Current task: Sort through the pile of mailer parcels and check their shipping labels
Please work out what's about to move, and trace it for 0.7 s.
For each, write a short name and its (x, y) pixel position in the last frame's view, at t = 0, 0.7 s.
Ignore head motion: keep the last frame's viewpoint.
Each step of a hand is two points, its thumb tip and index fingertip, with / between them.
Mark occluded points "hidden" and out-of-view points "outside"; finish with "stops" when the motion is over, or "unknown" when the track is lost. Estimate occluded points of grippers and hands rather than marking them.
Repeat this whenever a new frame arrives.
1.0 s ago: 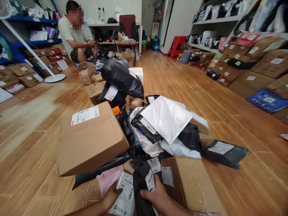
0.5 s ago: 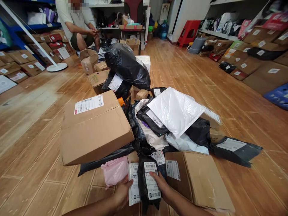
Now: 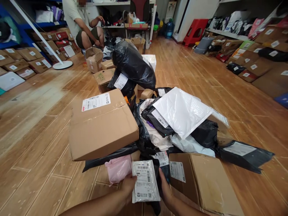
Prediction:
small white mailer with label: (145, 181) (152, 182)
pink mailer: (119, 169) (131, 180)
left hand: (141, 175)/(142, 174) (128, 182)/(138, 180)
right hand: (156, 170)/(150, 174) (150, 181)/(149, 175)

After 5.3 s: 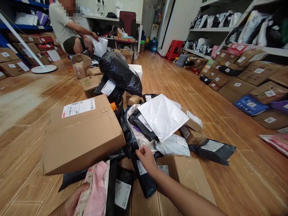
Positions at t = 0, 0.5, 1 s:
small black mailer with label: (112, 189) (113, 186) (114, 183)
black mailer with long label: (142, 124) (150, 123) (144, 154)
right hand: (136, 152)/(138, 153) (156, 127)/(166, 126) (154, 161)/(154, 154)

